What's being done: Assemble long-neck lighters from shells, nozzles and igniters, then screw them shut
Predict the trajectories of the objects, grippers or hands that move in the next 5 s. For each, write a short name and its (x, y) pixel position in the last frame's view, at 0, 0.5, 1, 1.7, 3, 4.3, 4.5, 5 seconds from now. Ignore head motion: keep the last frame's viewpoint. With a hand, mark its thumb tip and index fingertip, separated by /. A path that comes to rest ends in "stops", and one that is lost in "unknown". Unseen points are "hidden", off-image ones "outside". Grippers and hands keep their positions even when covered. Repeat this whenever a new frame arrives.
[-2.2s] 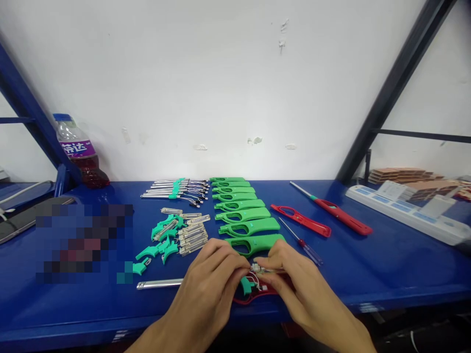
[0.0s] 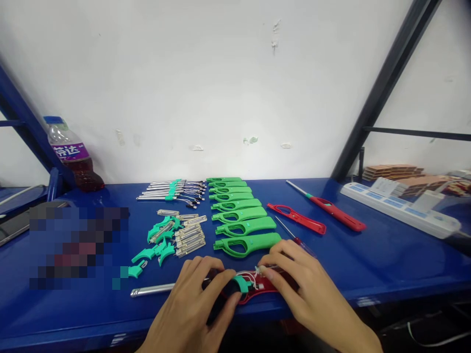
red lighter shell cover half: (297, 220) (297, 220) (297, 220) (297, 220) (339, 230) (251, 280) stops
left hand: (227, 287)/(238, 275) (229, 287)/(243, 276) (229, 288)/(246, 273) (225, 285)/(242, 272) (226, 288)/(238, 257) (208, 271)/(230, 267) stops
right hand: (266, 265)/(259, 274) (267, 269)/(259, 282) (265, 272)/(261, 286) (268, 264)/(261, 267) (366, 220)/(352, 208) (261, 281)/(252, 268) (260, 282)/(252, 270) (258, 284)/(250, 272)

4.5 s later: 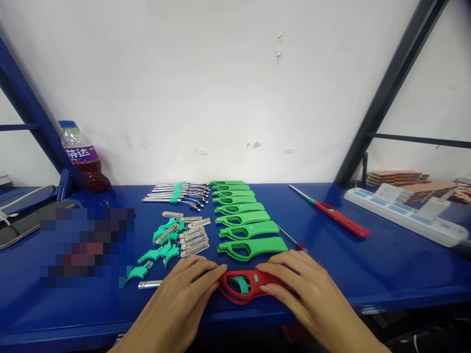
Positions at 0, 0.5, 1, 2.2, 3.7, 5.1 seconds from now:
red long-neck lighter body with metal nozzle: (230, 287) (229, 287) (228, 287) (228, 287) (240, 305) (236, 310)
red lighter shell cover half: (255, 283) (254, 283) (254, 284) (252, 286) (267, 310) (258, 308)
left hand: (214, 273)/(234, 270) (211, 275)/(231, 270) (211, 277)/(230, 272) (203, 285)/(229, 277) (215, 304)/(228, 305) (231, 328)/(236, 297)
right hand: (264, 286)/(256, 273) (262, 288)/(253, 275) (261, 287)/(252, 276) (257, 287)/(252, 286) (267, 311)/(259, 296) (271, 327)/(258, 296)

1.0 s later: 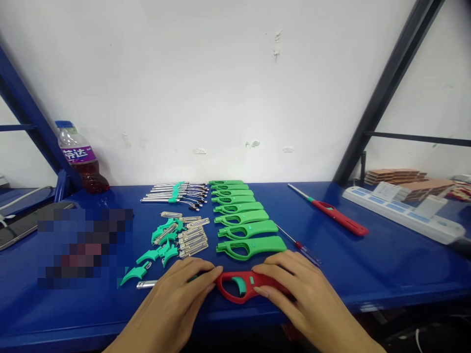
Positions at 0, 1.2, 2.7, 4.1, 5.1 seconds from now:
red long-neck lighter body with metal nozzle: (227, 286) (227, 287) (238, 304) (234, 310) (222, 293)
red lighter shell cover half: (252, 283) (250, 285) (264, 309) (254, 308) (242, 298)
left hand: (209, 277)/(229, 272) (202, 284)/(228, 276) (213, 304)/(226, 304) (229, 327)/(234, 296) (210, 288)/(228, 273)
right hand: (259, 286)/(251, 275) (256, 286)/(250, 285) (265, 310)/(258, 295) (268, 326)/(256, 295) (265, 306)/(262, 278)

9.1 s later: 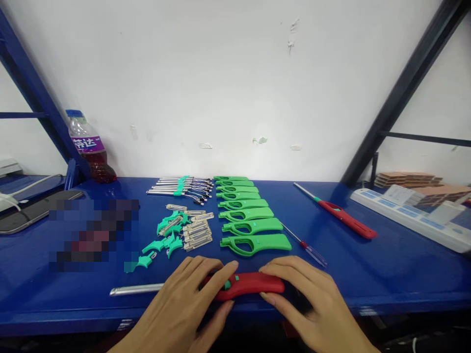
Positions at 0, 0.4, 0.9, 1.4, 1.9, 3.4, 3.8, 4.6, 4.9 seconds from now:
red long-neck lighter body with metal nozzle: (222, 287) (223, 283) (221, 282) (217, 288) (217, 284) (206, 283) stops
left hand: (219, 294)/(239, 267) (218, 291)/(240, 270) (211, 281)/(236, 269) (223, 290)/(237, 272) (226, 286)/(239, 270) unknown
right hand: (267, 289)/(261, 274) (265, 290)/(261, 274) (266, 288)/(260, 274) (273, 279)/(259, 274) (276, 276)/(256, 269) (314, 251)/(309, 243) (301, 249)/(298, 241) stops

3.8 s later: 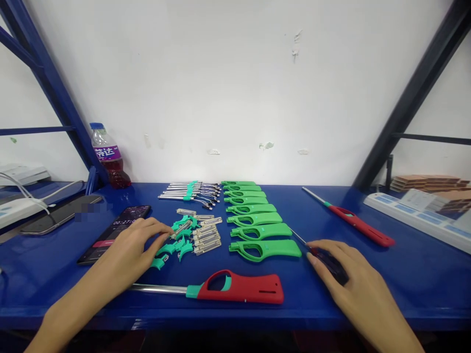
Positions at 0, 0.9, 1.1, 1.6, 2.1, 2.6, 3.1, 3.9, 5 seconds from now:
screwdriver with clear purple and red handle: (311, 248) (311, 247) (311, 247) (311, 247) (322, 248) (345, 236) (297, 192) (273, 209) (285, 215)
tiny screw: hidden hidden hidden hidden hidden hidden (203, 215) (218, 219) (229, 233)
left hand: (169, 232)/(173, 235) (207, 218)/(206, 211) (205, 222)/(204, 214) (206, 224)/(205, 215) (202, 214)/(198, 215) (204, 224)/(206, 227) (212, 213)/(209, 224) (226, 219)/(226, 219) (237, 232)/(238, 236)
right hand: (311, 255)/(308, 247) (310, 255)/(306, 250) (310, 254)/(306, 250) (310, 255)/(306, 250) (327, 250)/(317, 246) (352, 243)/(349, 234) (304, 192)/(303, 189) (277, 206)/(277, 206) (288, 211)/(286, 208)

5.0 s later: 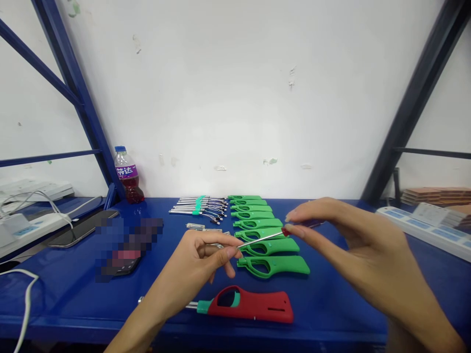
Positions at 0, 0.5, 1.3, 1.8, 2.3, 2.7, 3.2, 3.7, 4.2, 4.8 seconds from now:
screwdriver with clear purple and red handle: (286, 231) (285, 236) (285, 236) (284, 233) (292, 228) (301, 243) (298, 269) (294, 270) (293, 266) (293, 265)
tiny screw: (238, 247) (239, 252) (233, 244) (234, 242) (247, 254) (270, 285) hidden hidden hidden hidden
left hand: (246, 247)/(246, 250) (245, 250)/(247, 254) (241, 242)/(241, 246) (236, 241)/(237, 247) (251, 253)/(249, 247) (278, 282)/(275, 268) (284, 299)/(295, 302) (279, 298)/(292, 304) (285, 288)/(292, 301) (285, 288)/(297, 302)
right hand: (290, 228)/(288, 224) (293, 236)/(291, 236) (293, 235)/(292, 243) (291, 230)/(290, 235) (296, 221)/(312, 209) (300, 230)/(309, 215) (291, 254)/(285, 262) (282, 261)/(285, 269) (274, 246)/(285, 260) (276, 252)/(290, 256)

